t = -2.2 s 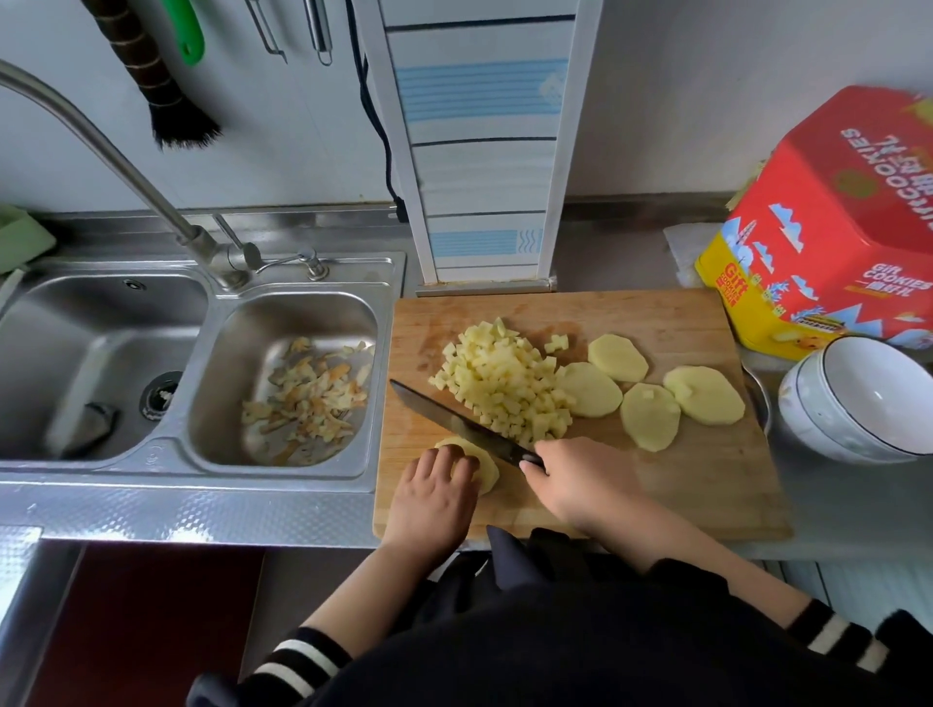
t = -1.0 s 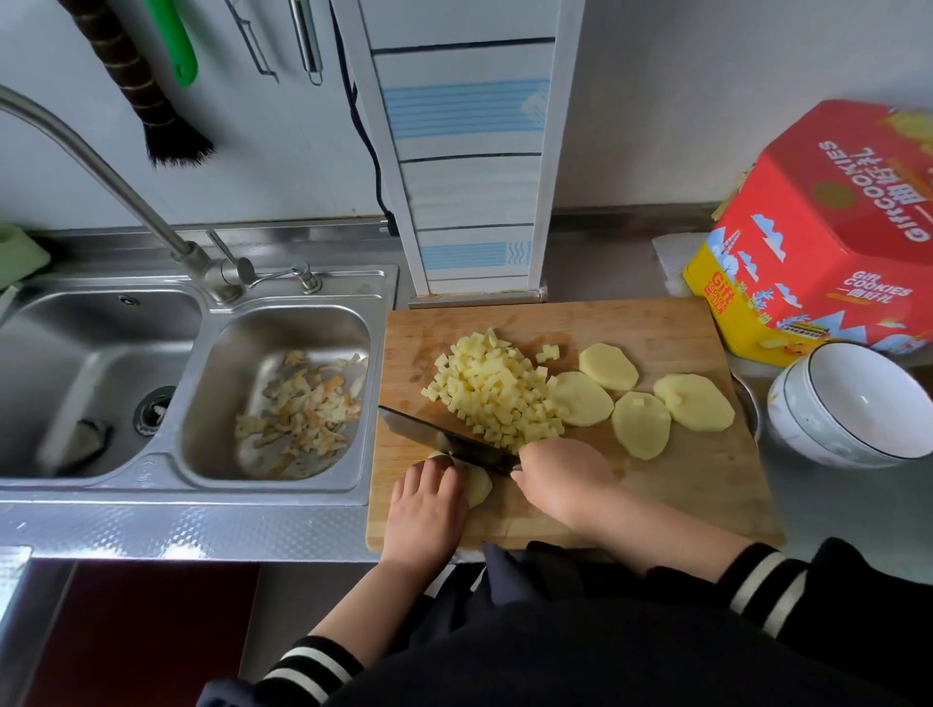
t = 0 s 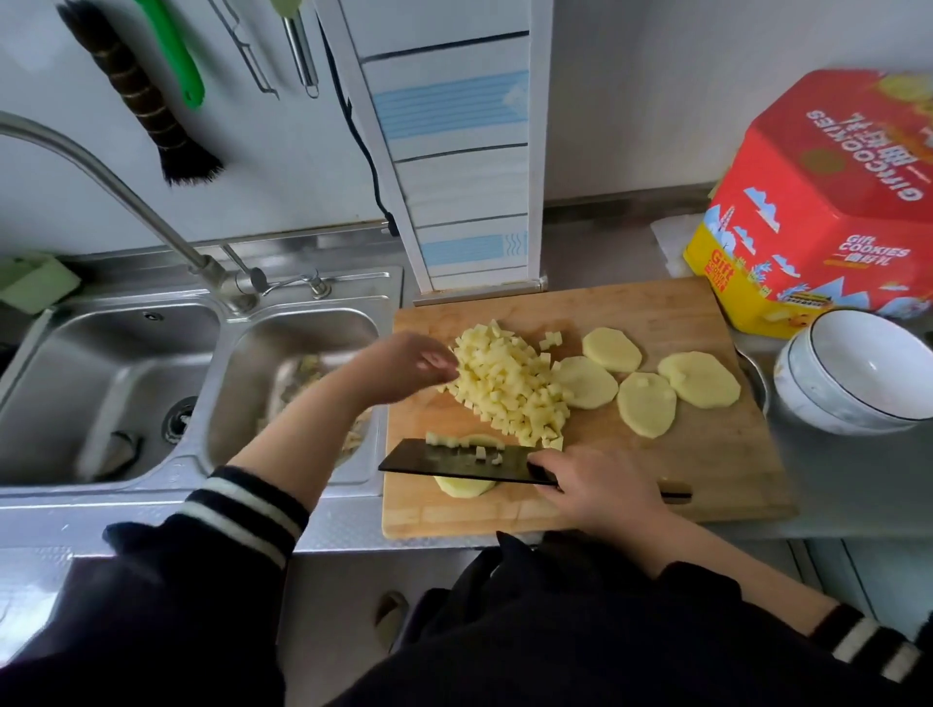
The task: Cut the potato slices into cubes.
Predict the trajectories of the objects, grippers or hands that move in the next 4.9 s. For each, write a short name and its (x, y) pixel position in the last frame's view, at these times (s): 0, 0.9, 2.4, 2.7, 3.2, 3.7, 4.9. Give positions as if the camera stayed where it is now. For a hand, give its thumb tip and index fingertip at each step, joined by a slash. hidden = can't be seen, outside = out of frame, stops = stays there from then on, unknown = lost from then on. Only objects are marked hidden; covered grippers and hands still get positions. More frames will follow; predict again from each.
dark-bladed kitchen cleaver: (484, 462) (486, 483) (599, 389) (626, 369) (514, 387) (468, 440) (466, 444)
left hand: (458, 373)/(455, 369) (479, 427)/(489, 423) (523, 342)/(524, 339) (507, 334)/(510, 334) (451, 426)/(450, 417) (466, 474)/(463, 475) (466, 466)/(465, 466)
right hand: (526, 471)/(521, 441) (537, 487)/(529, 456) (598, 417)/(639, 389) (637, 403)/(681, 387) (537, 421)/(563, 415) (521, 446)/(537, 459) (521, 448)/(525, 455)

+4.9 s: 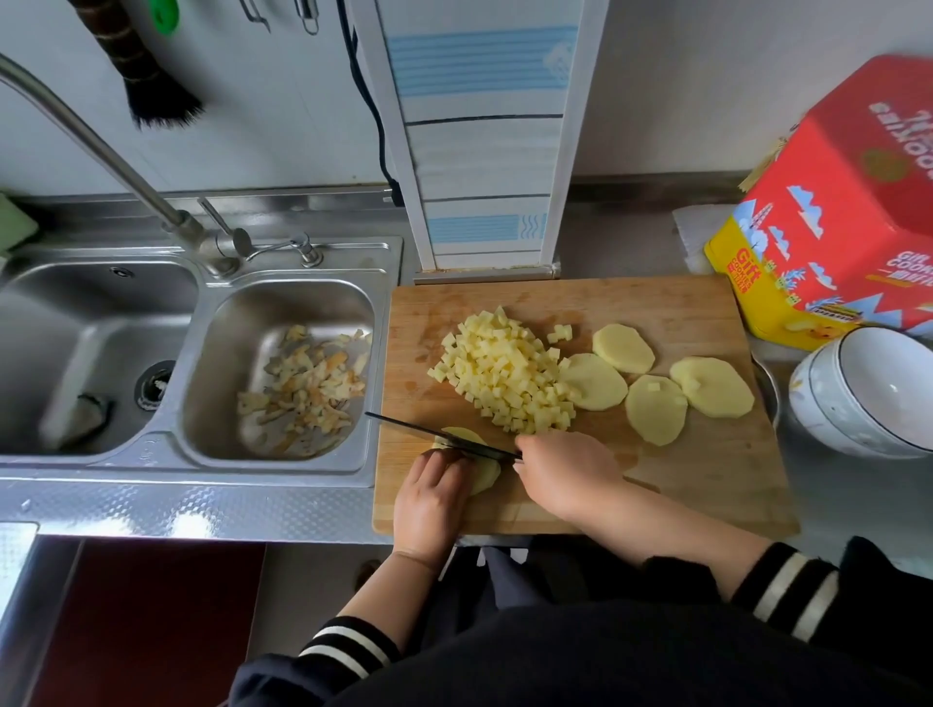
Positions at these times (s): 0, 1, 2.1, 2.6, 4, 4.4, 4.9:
dark-bladed kitchen cleaver: (466, 445) (478, 459) (459, 455) (459, 466) (476, 466) (481, 457) (460, 453)
left hand: (465, 466)/(463, 464) (485, 373)/(486, 400) (465, 488)/(467, 483) (460, 480)/(456, 484) (514, 412)/(472, 423) (518, 388)/(478, 428) (469, 496)/(465, 484)
right hand: (526, 453)/(529, 459) (528, 456)/(522, 464) (511, 454)/(534, 472) (523, 464)/(534, 479) (531, 466)/(529, 473) (526, 460)/(533, 471) (516, 465)/(538, 480)

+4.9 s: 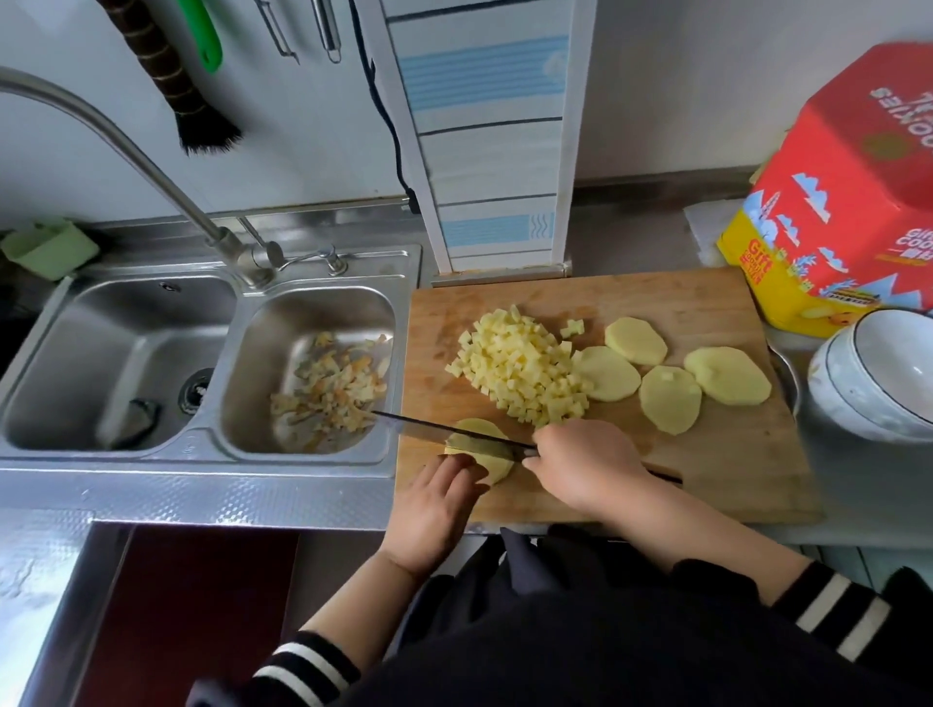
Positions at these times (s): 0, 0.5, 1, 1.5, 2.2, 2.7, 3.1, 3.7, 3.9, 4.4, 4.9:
dark-bladed kitchen cleaver: (474, 436) (473, 450) (478, 454) (491, 459) (493, 457) (467, 453) (473, 455) (478, 461) (480, 457) (472, 452) (477, 478)
left hand: (483, 479)/(479, 469) (473, 473)/(470, 476) (473, 476)/(470, 479) (521, 381)/(492, 414) (542, 359)/(507, 384) (469, 482)/(460, 481) (465, 482)/(464, 484) (463, 485)/(464, 480) (466, 487)/(465, 481) (401, 399)/(396, 390) (443, 405)/(443, 404)
right hand: (527, 447)/(549, 461) (524, 451)/(548, 465) (548, 457)/(552, 470) (556, 461)/(554, 475) (538, 464)/(552, 477) (516, 462)/(542, 473) (525, 463)/(548, 473) (550, 470)/(555, 486) (529, 466)/(553, 480) (526, 464)/(545, 476) (550, 477)/(548, 485)

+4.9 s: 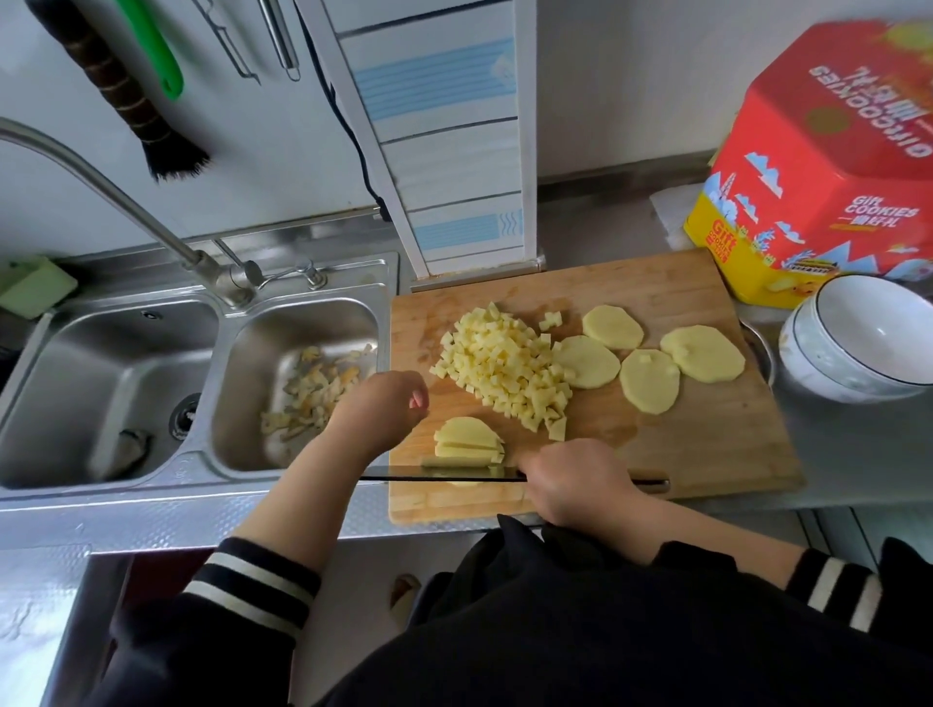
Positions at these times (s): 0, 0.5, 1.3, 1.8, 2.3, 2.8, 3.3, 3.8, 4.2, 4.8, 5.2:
dark-bladed kitchen cleaver: (466, 474) (471, 470) (474, 469) (500, 405) (516, 393) (512, 400) (519, 384) (522, 386) (503, 399) (494, 414) (490, 420)
left hand: (428, 406)/(427, 404) (477, 437)/(460, 459) (482, 408)/(465, 448) (398, 421)/(390, 413) (444, 454)/(440, 439) (432, 459)/(437, 444) (469, 485)/(485, 401) (480, 482)/(474, 418) (480, 459)/(434, 432) (477, 484)/(426, 431) (475, 482)/(427, 433)
right hand: (537, 465)/(536, 474) (534, 464)/(537, 478) (537, 467)/(540, 477) (545, 431)/(568, 447) (557, 427)/(574, 441) (556, 433)/(570, 449) (555, 425)/(575, 446) (559, 428)/(580, 446) (542, 428)/(556, 443) (539, 437)/(553, 456) (534, 440)/(546, 455)

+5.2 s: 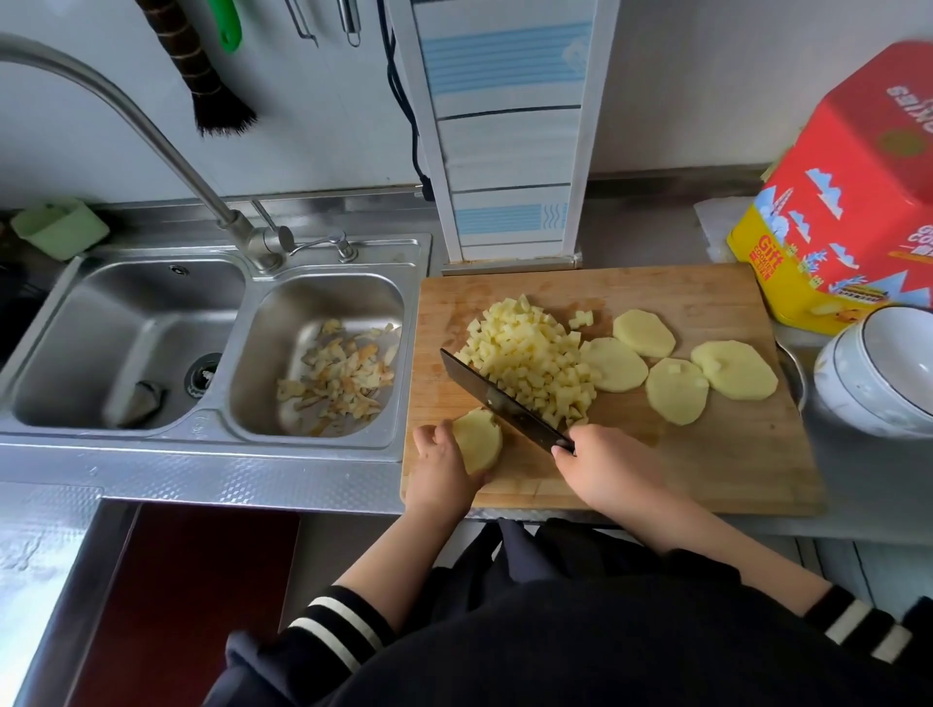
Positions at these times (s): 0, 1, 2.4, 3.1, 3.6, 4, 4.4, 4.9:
dark-bladed kitchen cleaver: (515, 413) (512, 414) (490, 423) (502, 415) (488, 429) (495, 427) (506, 414) (488, 430)
left hand: (490, 472)/(447, 418) (466, 474)/(453, 410) (490, 444)/(482, 431) (488, 440)/(477, 443) (487, 442)/(480, 435) (485, 441)/(476, 439) stops
right hand: (558, 438)/(567, 453) (555, 448)/(573, 464) (560, 452)/(561, 464) (550, 444)/(565, 462) (560, 460)/(559, 474) (566, 464)/(565, 477) (549, 445)/(566, 463) (539, 459)/(561, 478)

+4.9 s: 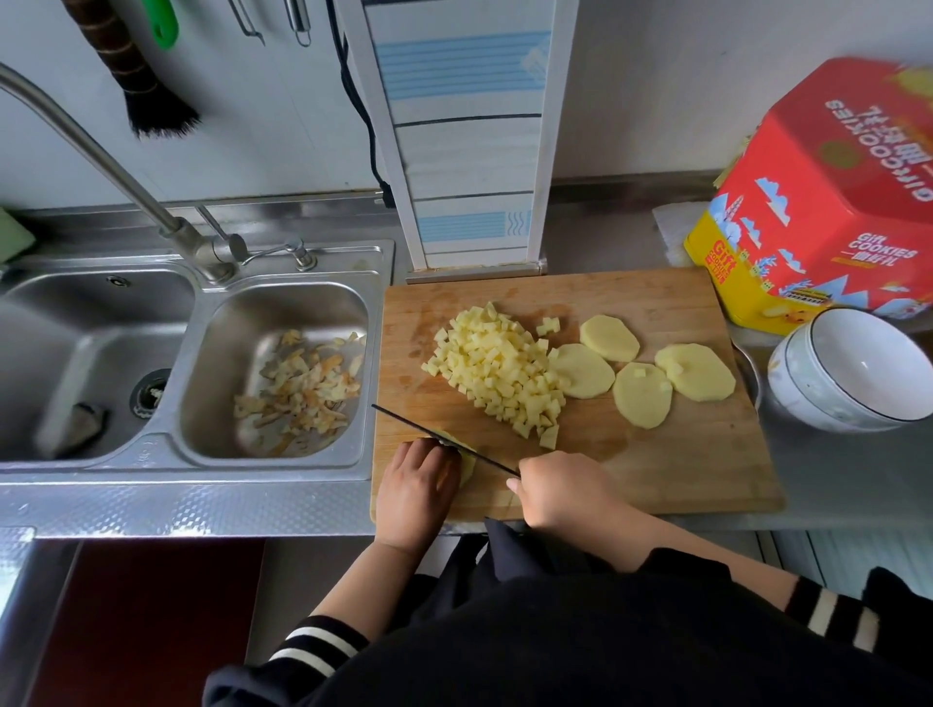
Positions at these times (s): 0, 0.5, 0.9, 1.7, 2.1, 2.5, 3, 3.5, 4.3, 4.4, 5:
dark-bladed kitchen cleaver: (459, 446) (465, 446) (466, 441) (458, 453) (468, 446) (448, 457) (453, 458) (461, 447) (454, 463) (460, 460) (443, 467)
stack of potato slices: (446, 461) (442, 464) (443, 463) (437, 464) (439, 466) (435, 469) (432, 466) (433, 471) (427, 469) stops
left hand: (454, 460)/(446, 460) (451, 461)/(444, 459) (451, 462)/(444, 462) (447, 466)/(438, 459) (449, 465)/(442, 461) (441, 469)/(435, 466) (439, 472)/(435, 469) (439, 477)/(434, 473) (436, 478)/(431, 475) (437, 478)/(432, 475) (429, 487)/(424, 484)
right hand: (511, 473)/(534, 492) (526, 478)/(535, 495) (515, 469)/(530, 483) (524, 489)/(528, 506) (516, 473)/(529, 490) (509, 489)/(521, 504) (517, 496)/(522, 508) (506, 479)/(524, 491) (503, 499)/(521, 511) (503, 493)/(523, 504) (492, 497)/(509, 506)

